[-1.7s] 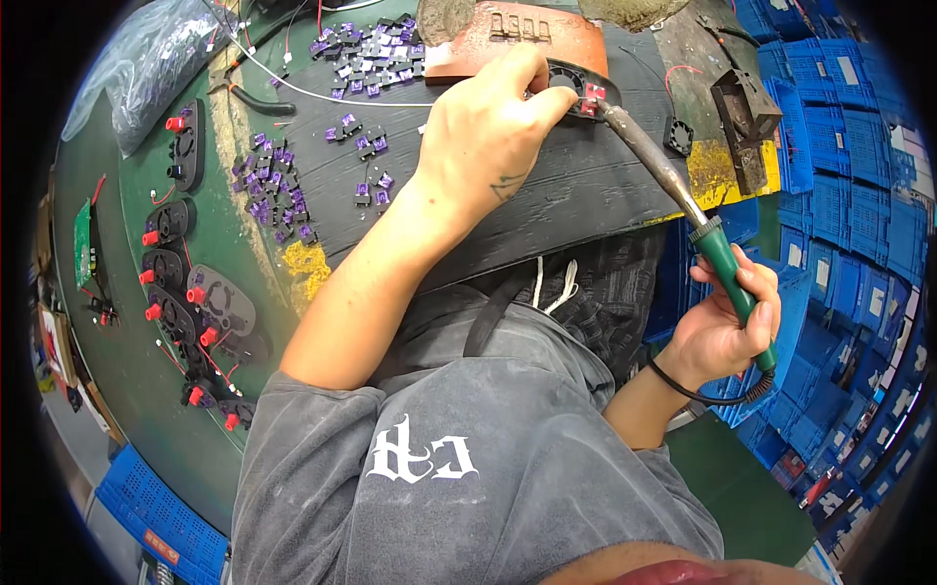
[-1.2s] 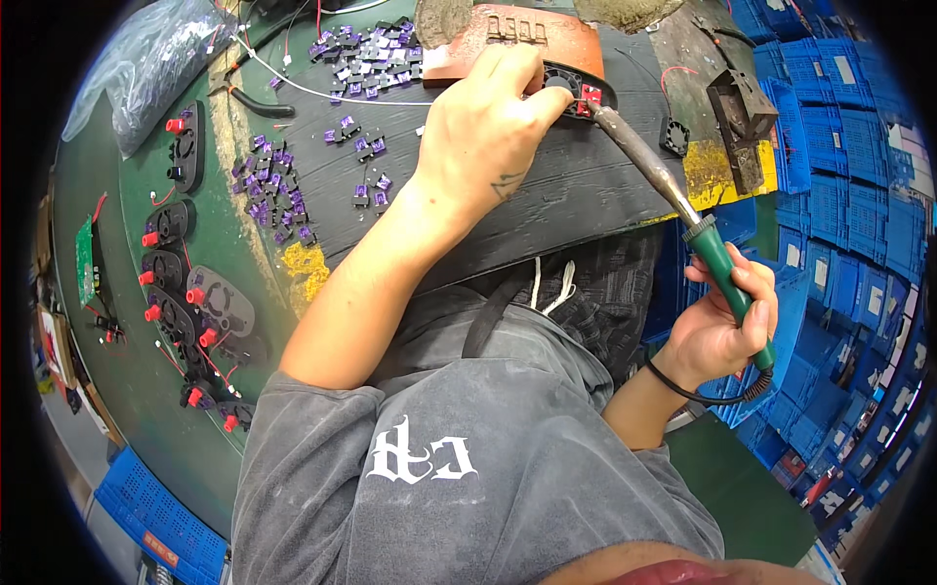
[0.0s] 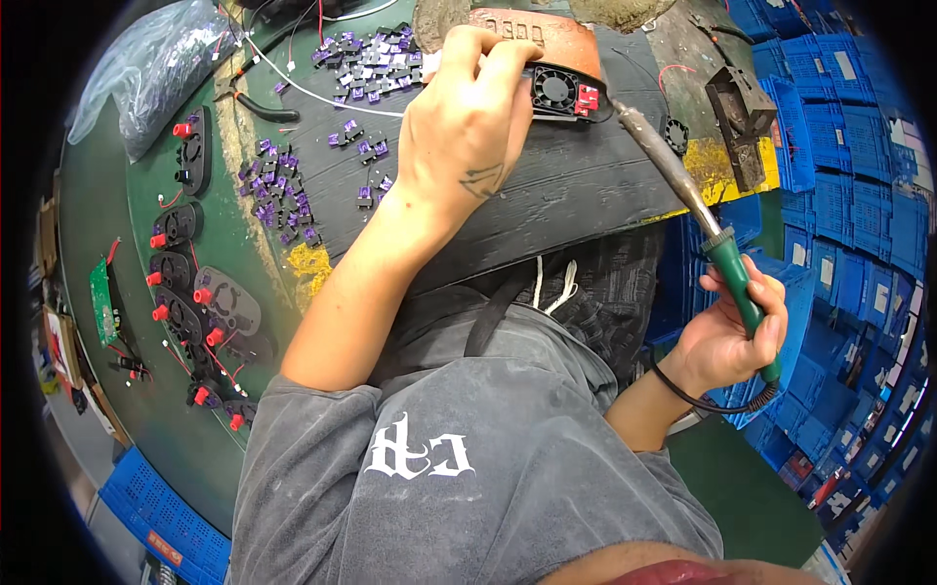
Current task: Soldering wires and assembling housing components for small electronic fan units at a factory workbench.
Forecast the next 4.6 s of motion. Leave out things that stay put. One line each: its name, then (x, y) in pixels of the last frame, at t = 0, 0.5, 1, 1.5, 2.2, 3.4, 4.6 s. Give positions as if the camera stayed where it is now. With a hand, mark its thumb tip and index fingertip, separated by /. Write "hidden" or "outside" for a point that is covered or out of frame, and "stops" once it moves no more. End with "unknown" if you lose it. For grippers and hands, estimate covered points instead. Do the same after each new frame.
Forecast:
green-handled soldering iron: (712, 233) (744, 270) (743, 285) (732, 260) (724, 269) (736, 255) (751, 176)
black oval fan housing: (553, 91) (553, 91) (588, 116) (202, 85) (166, 44) hidden hidden
black oval fan housing: (227, 301) (227, 301) (227, 301) (227, 301) (227, 301) (227, 301) (208, 321)
left hand: (522, 85)/(532, 60) (516, 96)/(548, 47) (559, 153)/(557, 93) (207, 124)/(173, 96) (163, 68)/(153, 75) (227, 5)/outside (222, 314)/(196, 269)
right hand: (778, 320)/(750, 277) (784, 354)/(769, 316) (772, 358)/(762, 326) (766, 333)/(755, 298) (753, 342)/(745, 308) (772, 333)/(764, 297) (787, 249)/(774, 210)

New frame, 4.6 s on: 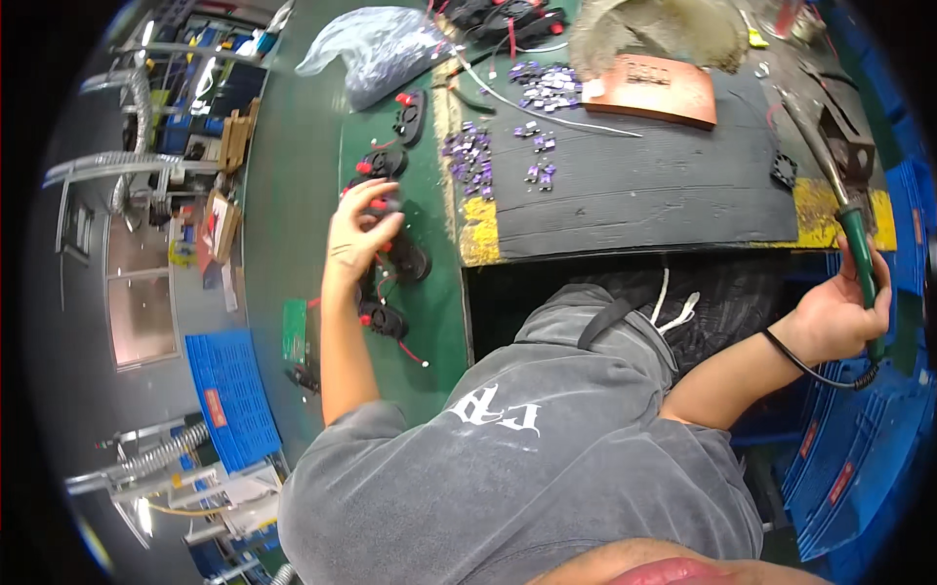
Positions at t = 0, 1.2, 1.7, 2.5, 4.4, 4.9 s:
green-handled soldering iron: (846, 206) (845, 212) (842, 211) (840, 217) (806, 230) (805, 222)
silver solder wire: (534, 114) (534, 114) (534, 114) (534, 114) (551, 90) (552, 89)
black oval fan housing: (387, 219) (695, 114) (704, 114) (693, 114) stops
left hand: (399, 220)/(392, 185) (670, 96)/(646, 73) (676, 127)/(686, 84) (637, 115)/(634, 91) (678, 123)/(697, 113) unknown
right hand: (883, 289)/(870, 244) (884, 300)/(868, 256) (882, 299)/(868, 256) (885, 302)/(867, 252) (856, 298)/(840, 277) (857, 288)/(838, 269)

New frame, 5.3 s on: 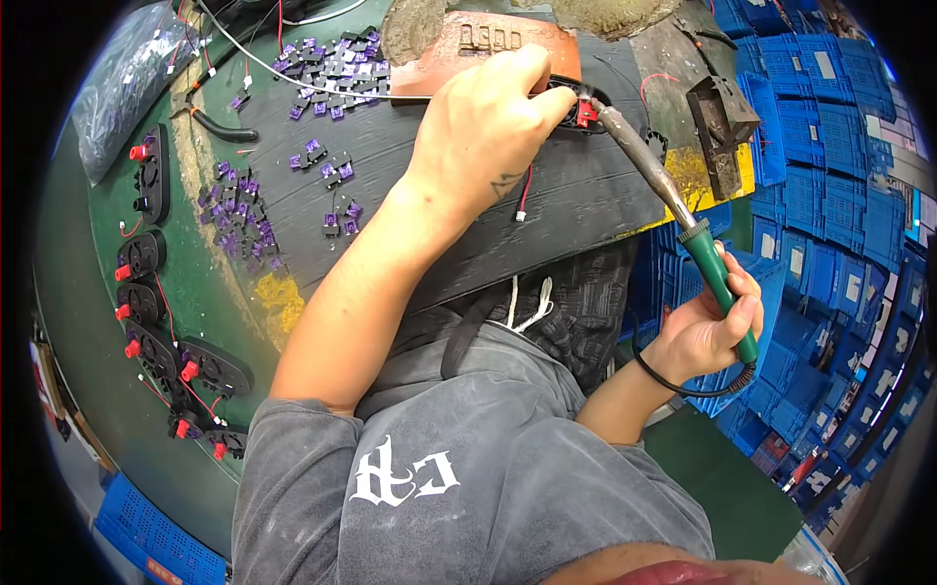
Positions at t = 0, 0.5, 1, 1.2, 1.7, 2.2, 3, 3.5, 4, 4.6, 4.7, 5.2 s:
right hand: (751, 303)/(729, 275) (750, 304)/(729, 276) (754, 306)/(731, 280) (755, 309)/(732, 280) (762, 319)/(740, 292) (759, 319)/(735, 293) (756, 314)/(733, 290) (755, 314)/(732, 290) (755, 320)/(734, 294) (756, 324)/(734, 299) (758, 324)/(736, 299) (752, 320)/(729, 295)

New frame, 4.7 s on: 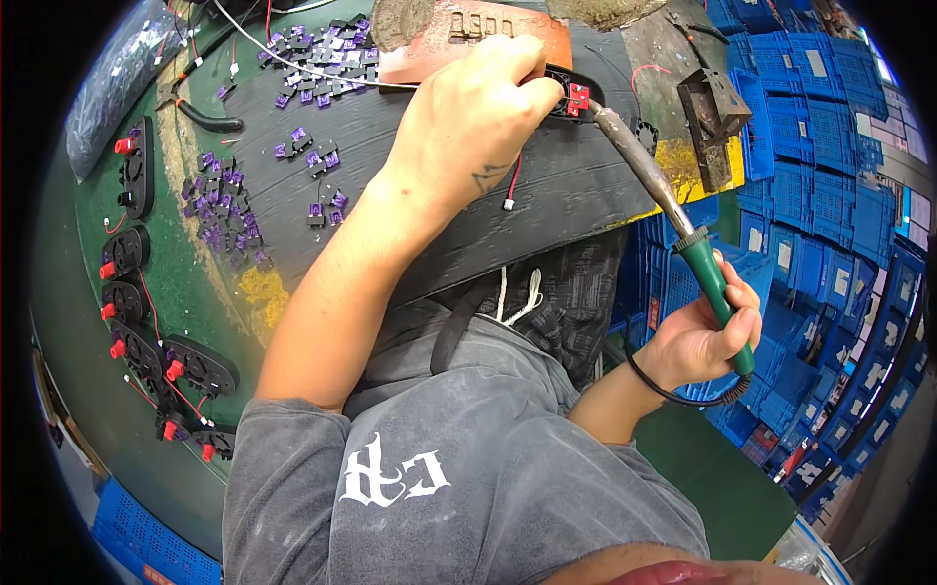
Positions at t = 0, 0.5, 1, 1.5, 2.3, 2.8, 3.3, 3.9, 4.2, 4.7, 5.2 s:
green-handled soldering iron: (687, 231) (679, 229) (678, 231) (683, 229) (683, 230) (682, 231) (681, 230) (685, 231) (685, 233) (728, 211) (729, 214)
silver solder wire: (338, 78) (339, 77) (342, 78) (341, 74) (341, 75) (341, 72) (340, 71) (336, 68) (338, 79) (309, 110) (309, 110)
left hand: (536, 100)/(547, 88) (533, 102)/(548, 87) (532, 103)/(547, 88) (532, 91)/(545, 79) (530, 98)/(543, 86) (535, 94)/(541, 83) (531, 91)/(539, 82) (535, 83)/(547, 69) (546, 69)/(561, 54) (502, 107)/(542, 56) (521, 134)/(524, 70)

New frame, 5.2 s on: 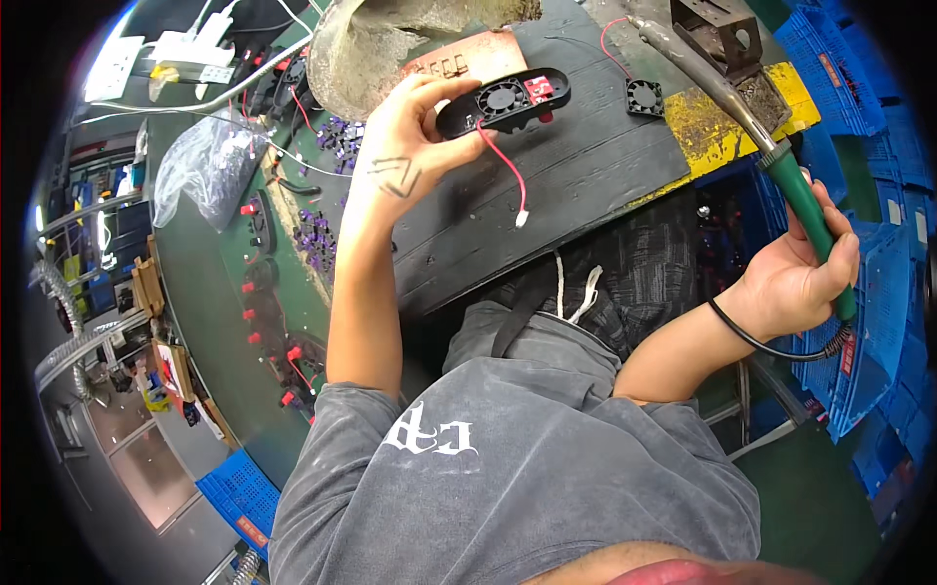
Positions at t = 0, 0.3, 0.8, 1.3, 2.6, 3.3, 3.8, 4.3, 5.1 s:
green-handled soldering iron: (769, 148) (765, 145) (765, 148) (768, 151) (765, 149) (758, 127) (773, 141) (759, 149) (769, 158)
black oval fan housing: (502, 102) (467, 125) (231, 168) hidden hidden hidden hidden hidden hidden
black oval fan housing: (259, 276) (259, 276) (259, 276) (259, 276) (259, 276) (259, 276) (228, 275) (237, 261) (513, 81)
left hand: (490, 142)/(477, 89) (447, 183)/(434, 114) (237, 205)/(221, 180) (245, 47)/(218, 35) (241, 61)/(231, 50) (256, 290)/(238, 263) (237, 264)/(220, 251) (227, 264)/(217, 203) (515, 102)/(480, 60)
right hand: (854, 241)/(824, 195) (849, 237)/(820, 194) (837, 227)/(812, 192) (843, 239)/(818, 197) (842, 239)/(818, 200) (847, 221)/(814, 177) (857, 242)/(827, 193) (843, 241)/(812, 194) (846, 255)/(822, 212)

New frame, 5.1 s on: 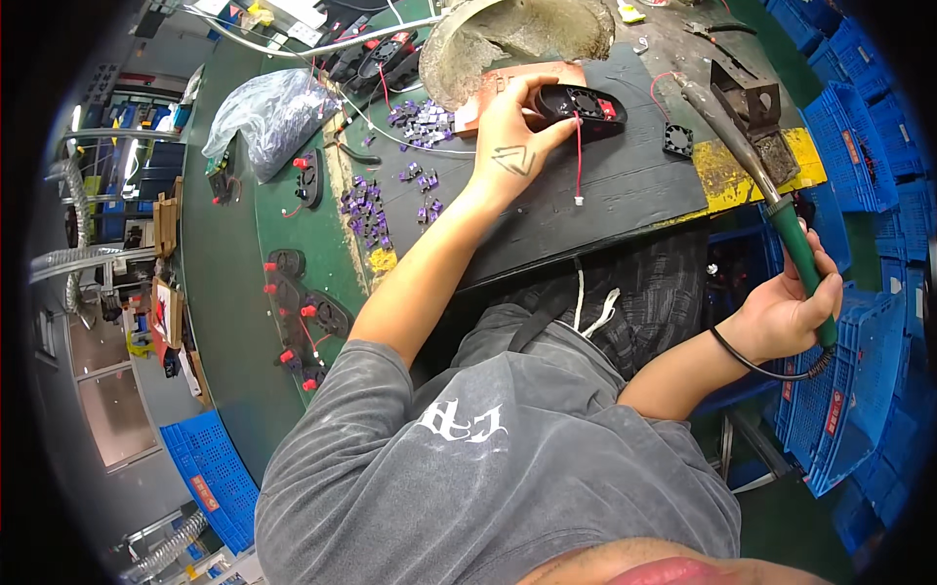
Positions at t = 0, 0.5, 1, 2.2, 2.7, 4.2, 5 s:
green-handled soldering iron: (775, 199) (759, 191) (744, 187) (769, 207) (771, 219) (794, 209) (788, 207)
silver solder wire: (417, 148) (417, 148) (385, 137) (419, 114) (435, 99) (385, 97) (385, 97)
black oval fan housing: (580, 107) (576, 112) (576, 112) (576, 112) (576, 112) (540, 137) (537, 153)
left hand: (576, 126)/(554, 85) (538, 139)/(533, 96) (475, 168)/(479, 155) (556, 121)/(565, 105) (549, 132)/(564, 110) (479, 83)/(515, 133) (469, 110)/(515, 126)
right hand: (835, 280)/(815, 246) (829, 265)/(806, 234) (820, 251)/(793, 225) (838, 277)/(816, 246) (839, 278)/(819, 250) (844, 294)/(824, 259) (839, 286)/(818, 252)

